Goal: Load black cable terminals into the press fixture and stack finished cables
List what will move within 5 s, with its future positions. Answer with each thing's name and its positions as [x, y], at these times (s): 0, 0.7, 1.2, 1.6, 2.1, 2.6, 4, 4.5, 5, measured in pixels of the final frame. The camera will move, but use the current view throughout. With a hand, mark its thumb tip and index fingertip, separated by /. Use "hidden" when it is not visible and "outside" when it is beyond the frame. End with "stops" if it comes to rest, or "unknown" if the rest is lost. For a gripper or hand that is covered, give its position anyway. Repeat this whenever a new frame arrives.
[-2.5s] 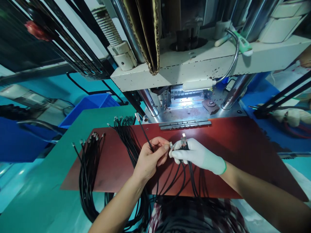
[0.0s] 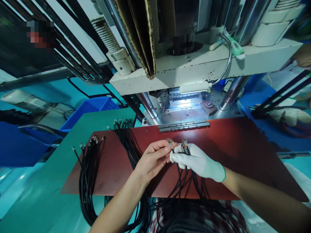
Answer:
small bunch of black cables: [184, 172] [184, 173] [185, 173] [185, 175] [184, 177] [180, 175] [172, 173] stops
left hand: [172, 148]/[174, 147] [169, 148]/[169, 147] [170, 150]/[170, 148] [170, 152]/[170, 153] [172, 153]/[169, 155] [166, 146]/[168, 148] [177, 143]/[178, 142] [170, 141]/[174, 141] [173, 145]/[171, 144]
right hand: [171, 155]/[174, 164] [171, 157]/[176, 164] [171, 157]/[174, 165] [170, 162]/[176, 168] [170, 165]/[174, 171] [168, 165]/[170, 162] [169, 166]/[179, 165] [173, 148]/[171, 158] [170, 159]/[171, 157]

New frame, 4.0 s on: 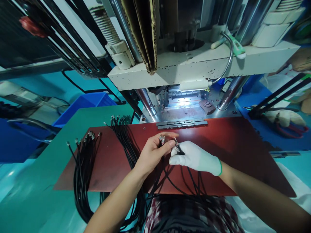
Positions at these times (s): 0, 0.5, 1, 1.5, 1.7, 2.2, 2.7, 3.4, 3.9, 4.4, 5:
small bunch of black cables: [170, 170] [168, 169] [168, 169] [167, 169] [167, 169] [170, 171] [172, 191] hidden outside outside outside
medium bundle of black cables: [83, 175] [83, 175] [83, 175] [83, 175] [83, 175] [83, 175] [83, 175] [83, 175] [83, 175] [83, 175] [97, 209]
left hand: [176, 140]/[176, 139] [169, 138]/[172, 138] [171, 142]/[170, 141] [171, 143]/[167, 144] [168, 142]/[165, 144] [171, 140]/[170, 139] [173, 158]/[173, 156] unknown
right hand: [167, 163]/[177, 162] [171, 146]/[169, 155] [169, 156]/[169, 154] [168, 157]/[174, 152] [168, 155]/[174, 154] [169, 158]/[176, 160] [170, 173]/[179, 177] unknown

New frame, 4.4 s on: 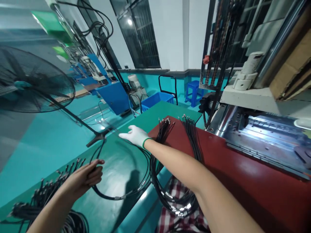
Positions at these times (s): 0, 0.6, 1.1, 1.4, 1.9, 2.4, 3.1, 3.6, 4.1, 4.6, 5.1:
small bunch of black cables: [119, 184] [103, 182] stops
medium bundle of black cables: [155, 172] [155, 172] [170, 187] [171, 192] [170, 191] [171, 191] [171, 193] [173, 196] [174, 194] [176, 197] [176, 197]
left hand: [103, 160]/[106, 165] [168, 136]/[164, 126] [176, 172]/[175, 169] [175, 170]/[175, 173] [173, 166]/[173, 174] [175, 167]/[174, 169] [176, 171]/[173, 179] [178, 173]/[177, 182] [181, 175]/[177, 183] [183, 175]/[178, 183] [184, 177]/[180, 184]
right hand: [119, 137]/[127, 130] [178, 143]/[176, 142] [167, 157]/[167, 155] [168, 162]/[167, 165] [172, 152]/[174, 152] [174, 150]/[171, 154] [177, 154]/[171, 153] [184, 153]/[178, 151] [175, 147]/[173, 145] [171, 157]/[172, 150] [176, 159]/[172, 155]

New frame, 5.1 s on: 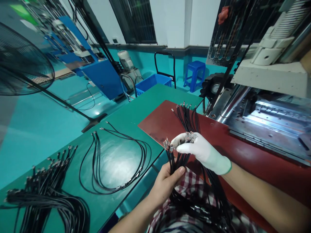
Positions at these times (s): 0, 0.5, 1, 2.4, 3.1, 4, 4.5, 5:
medium bundle of black cables: [175, 184] [176, 185] [164, 181] [167, 180] [112, 184] [85, 176] stops
large bundle of black cables: [46, 197] [46, 197] [46, 197] [46, 197] [46, 197] outside outside outside
left hand: [185, 166]/[179, 173] [187, 169]/[180, 176] [168, 155]/[165, 165] [170, 149]/[169, 155] [83, 127]/[83, 130] outside [53, 224]/[48, 222] [82, 200]/[79, 198]
right hand: [177, 149]/[172, 145] [173, 154]/[171, 152] [190, 143]/[198, 126] [188, 186]/[188, 182] unknown

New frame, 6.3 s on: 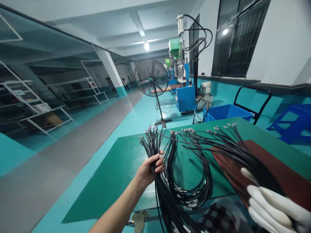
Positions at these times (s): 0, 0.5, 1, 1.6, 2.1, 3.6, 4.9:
large bundle of black cables: [168, 197] [191, 185] [207, 201] [227, 197] [236, 187] [231, 190] [243, 202]
left hand: [160, 155]/[162, 155] [196, 151]/[195, 153] [225, 164]/[227, 176] [251, 184]/[235, 189] [257, 188]/[243, 185] [244, 147]/[240, 149] [267, 176]/[246, 172]

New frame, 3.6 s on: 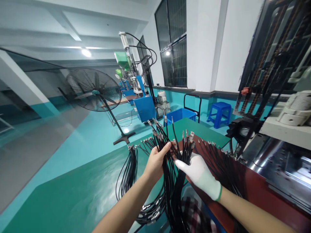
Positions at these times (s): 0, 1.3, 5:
large bundle of black cables: [174, 181] [179, 186] [132, 209]
left hand: [173, 143]/[175, 145] [186, 159]/[180, 161] [121, 141]/[119, 143]
right hand: [176, 160]/[174, 156] [188, 149]/[182, 149] [158, 182]/[154, 188]

